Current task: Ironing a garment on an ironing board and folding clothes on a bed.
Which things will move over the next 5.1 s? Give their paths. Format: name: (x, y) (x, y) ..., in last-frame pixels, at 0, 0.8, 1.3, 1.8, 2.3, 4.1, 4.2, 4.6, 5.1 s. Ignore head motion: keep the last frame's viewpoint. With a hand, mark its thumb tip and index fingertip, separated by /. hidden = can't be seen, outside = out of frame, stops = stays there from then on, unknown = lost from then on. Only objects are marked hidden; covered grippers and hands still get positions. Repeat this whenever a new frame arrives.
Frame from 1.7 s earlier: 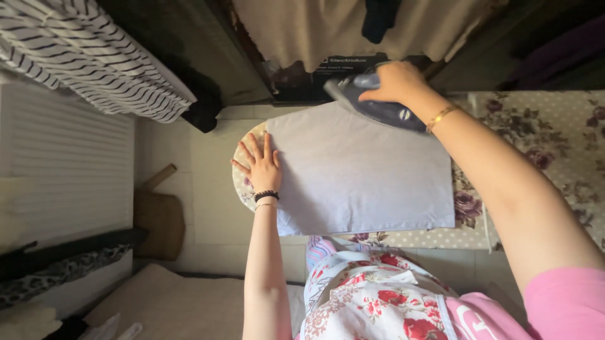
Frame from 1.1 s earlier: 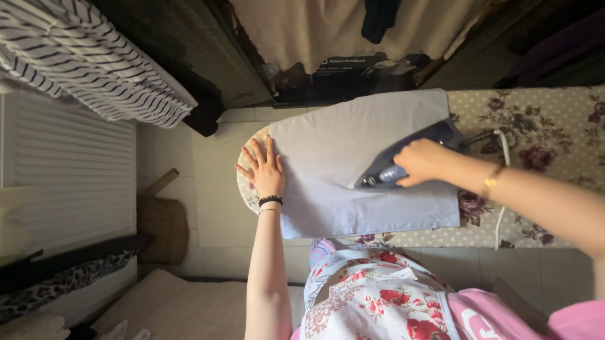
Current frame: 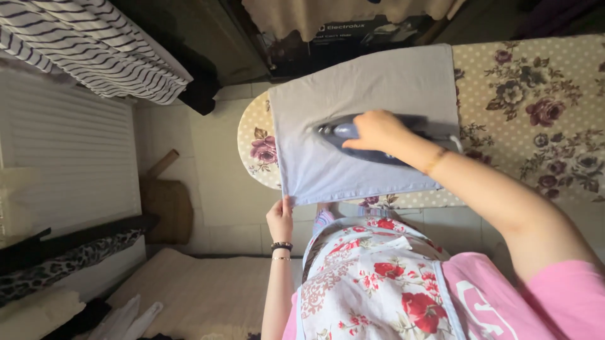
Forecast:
blue steam iron: (378, 138) (479, 166) (565, 95) (553, 132) (560, 139) stops
pale lavender cloth: (364, 123) (365, 130) (368, 131) (366, 129) (370, 144) (411, 148) stops
left hand: (287, 196)/(289, 207) (285, 198)/(289, 208) (284, 194)/(281, 198) (284, 191)/(281, 198) (294, 217)/(294, 216) outside outside unknown
right hand: (346, 144)/(366, 130) (471, 151)/(503, 155) (554, 116)/(581, 114) (520, 157)/(549, 161) (459, 201)/(465, 207) unknown

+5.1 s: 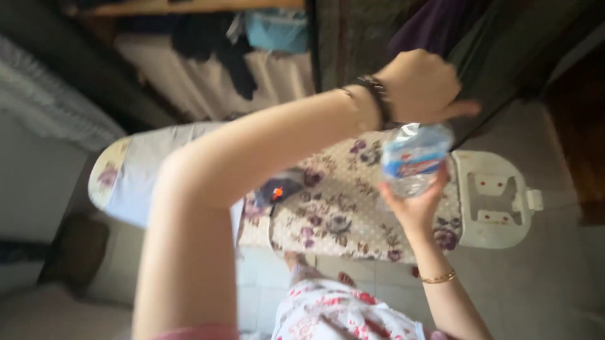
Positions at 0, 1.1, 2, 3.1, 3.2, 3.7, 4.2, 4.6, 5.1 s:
blue steam iron: (280, 188) (279, 179) (276, 186) (307, 144) stops
clear plastic water bottle: (414, 159) (409, 209) (373, 194) (330, 157) (329, 156) (332, 156) stops
left hand: (470, 119)/(430, 102) (256, 182)/(255, 181) (275, 212)/(257, 196) (285, 165)/(284, 148) (285, 165)/(284, 148) (285, 164)/(285, 148) stops
right hand: (381, 190)/(437, 157) (379, 235)/(429, 208) (352, 230)/(386, 186) (335, 191)/(345, 144) (336, 191)/(344, 144) (341, 189)/(347, 141) (343, 188)/(350, 139) stops

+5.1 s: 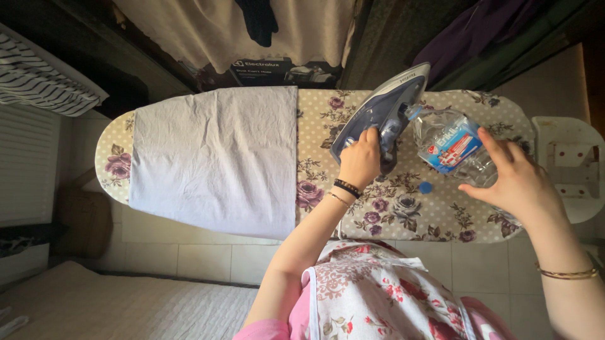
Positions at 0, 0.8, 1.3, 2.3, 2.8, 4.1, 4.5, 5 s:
blue steam iron: (382, 116) (381, 115) (381, 115) (380, 115) (380, 116) (373, 124) (364, 136) (366, 141)
clear plastic water bottle: (452, 145) (452, 144) (452, 142) (452, 143) (451, 144) (507, 145) (540, 151) (545, 156)
left hand: (374, 148)/(372, 135) (375, 147)/(373, 135) (375, 145)/(372, 135) (376, 146)/(373, 136) (376, 146)/(373, 136) (367, 161)/(361, 145) (371, 164)/(351, 159) (369, 179)/(354, 167)
right hand: (464, 189)/(484, 129) (465, 189)/(484, 127) (464, 188)/(484, 126) (465, 188)/(484, 126) (465, 188)/(484, 126) (464, 170)/(535, 146) (490, 160)/(565, 162) (370, 193)/(391, 180)

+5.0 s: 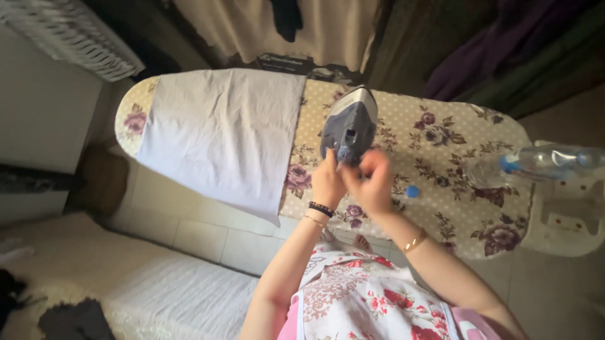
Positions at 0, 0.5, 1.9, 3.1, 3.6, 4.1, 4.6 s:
blue steam iron: (350, 126) (343, 149) (260, 147) (237, 102) (260, 97) (214, 67) (168, 81)
pale lavender cloth: (222, 137) (222, 137) (241, 135) (241, 141) (243, 142) (231, 137) (228, 135)
left hand: (346, 163)/(335, 149) (349, 183)/(330, 173) (147, 91)/(144, 97) (154, 61)/(151, 69) (152, 61)/(149, 65) (138, 85)/(133, 90) (124, 118)/(120, 126)
right hand: (340, 170)/(360, 160) (338, 165)/(363, 163) (256, 126)/(267, 136) (226, 81)/(246, 94) (254, 74)/(268, 88) (197, 62)/(222, 55) (150, 90)/(167, 78)

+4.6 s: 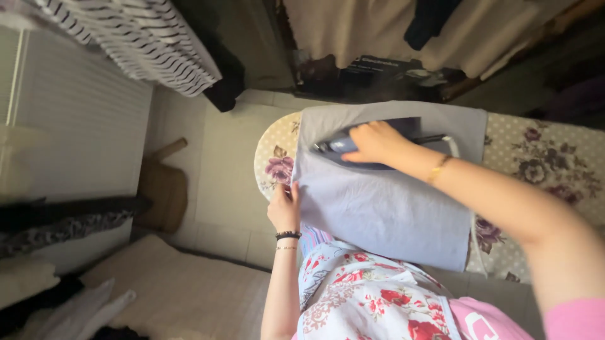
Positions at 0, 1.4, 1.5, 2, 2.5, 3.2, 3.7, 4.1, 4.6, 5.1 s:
blue steam iron: (369, 146) (356, 131) (360, 138) (310, 158) (408, 138) (407, 230) (481, 229) (419, 250) (309, 220) (366, 158)
left hand: (296, 184)/(289, 193) (289, 210)/(289, 216) (294, 213)/(293, 219) (304, 232)/(302, 231) (291, 204)/(291, 209) (295, 199)/(291, 207) (296, 199)/(287, 208) (253, 212)/(247, 217) (229, 247)/(223, 246) (296, 225)/(290, 210)
right hand: (347, 159)/(362, 141) (336, 130)/(356, 113) (341, 153)/(355, 134) (291, 170)/(304, 155) (390, 132)/(414, 118) (388, 250)/(401, 232) (472, 212)/(495, 232) (402, 237)/(416, 232) (283, 212)/(304, 201) (349, 142)/(374, 137)

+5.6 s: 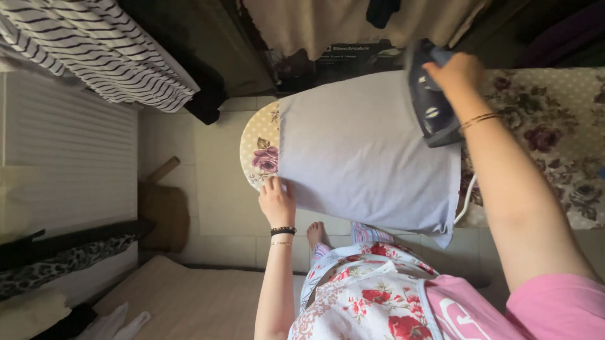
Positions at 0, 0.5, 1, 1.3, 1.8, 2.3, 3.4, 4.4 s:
blue steam iron: (435, 94) (420, 147) (484, 181) (548, 126) (571, 162) stops
pale lavender cloth: (369, 153) (373, 144) (372, 148) (373, 148) (370, 150) (376, 153) (379, 151) (381, 156)
left hand: (289, 183)/(278, 178) (282, 189)/(267, 191) (283, 188)/(279, 193) (271, 196)/(278, 207) (281, 198)/(281, 210) (282, 202)/(281, 211) (295, 187)/(288, 191) (304, 193)/(288, 178)
right hand: (423, 68)/(450, 70) (396, 159)/(413, 145) (467, 164)/(496, 170) (551, 118)/(563, 136) (552, 177)/(549, 176) (460, 217)/(470, 213) (470, 190)/(476, 185) (539, 170)/(559, 171)

